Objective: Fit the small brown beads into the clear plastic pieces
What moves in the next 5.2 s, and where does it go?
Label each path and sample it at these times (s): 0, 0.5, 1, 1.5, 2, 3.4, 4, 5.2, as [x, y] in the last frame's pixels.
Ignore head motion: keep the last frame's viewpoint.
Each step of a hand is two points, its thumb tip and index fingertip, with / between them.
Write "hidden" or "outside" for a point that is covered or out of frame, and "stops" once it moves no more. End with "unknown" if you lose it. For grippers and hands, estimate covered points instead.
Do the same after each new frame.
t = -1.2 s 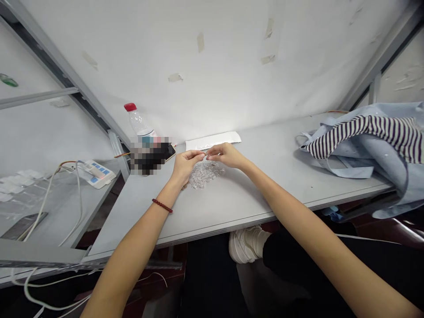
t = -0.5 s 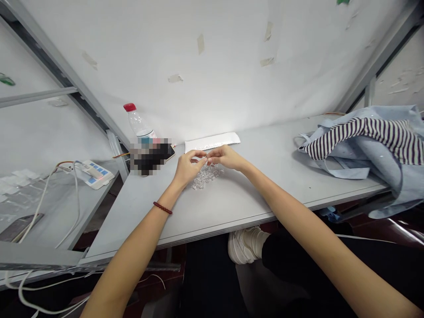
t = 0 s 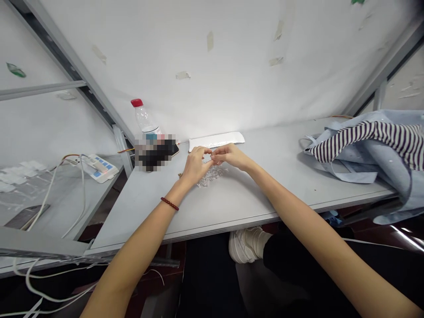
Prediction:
clear plastic piece: [212, 155] [224, 153] [225, 154] hidden hidden hidden hidden hidden
small brown bead: [212, 154] [224, 153] hidden hidden hidden hidden hidden hidden
clear plastic piece: hidden hidden hidden [225, 156] [222, 155] [210, 152] stops
small brown bead: hidden hidden hidden [196, 157] [207, 156] [208, 150] [208, 149] [209, 152]
left hand: [214, 159]/[211, 153] [188, 165]/[189, 165] [191, 172]/[192, 172] [198, 157]/[196, 157] [209, 155]/[207, 154] [208, 148]/[206, 148] [209, 147]/[206, 147] [215, 159]/[210, 150]
right hand: [213, 158]/[212, 161] [226, 154]/[223, 155] [231, 156]/[224, 155] [229, 158]/[225, 159] [226, 157]/[225, 155] [212, 156]/[213, 153] stops

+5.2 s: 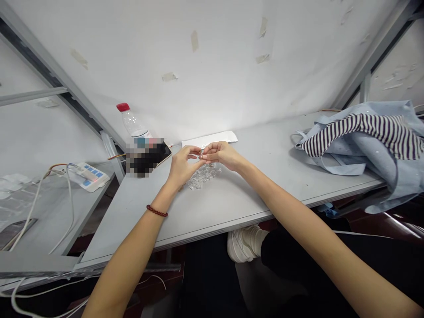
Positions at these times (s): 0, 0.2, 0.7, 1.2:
clear plastic piece: [201, 155] [201, 156] [216, 153] [229, 159]
small brown bead: [201, 154] [200, 156] [216, 153] [229, 159]
left hand: [207, 161]/[202, 152] [207, 162]/[202, 155] [194, 154]/[193, 152] [179, 170]/[179, 170]
right hand: [201, 158]/[205, 155] [202, 160]/[206, 156] [218, 156]/[217, 155] [231, 162]/[228, 158]

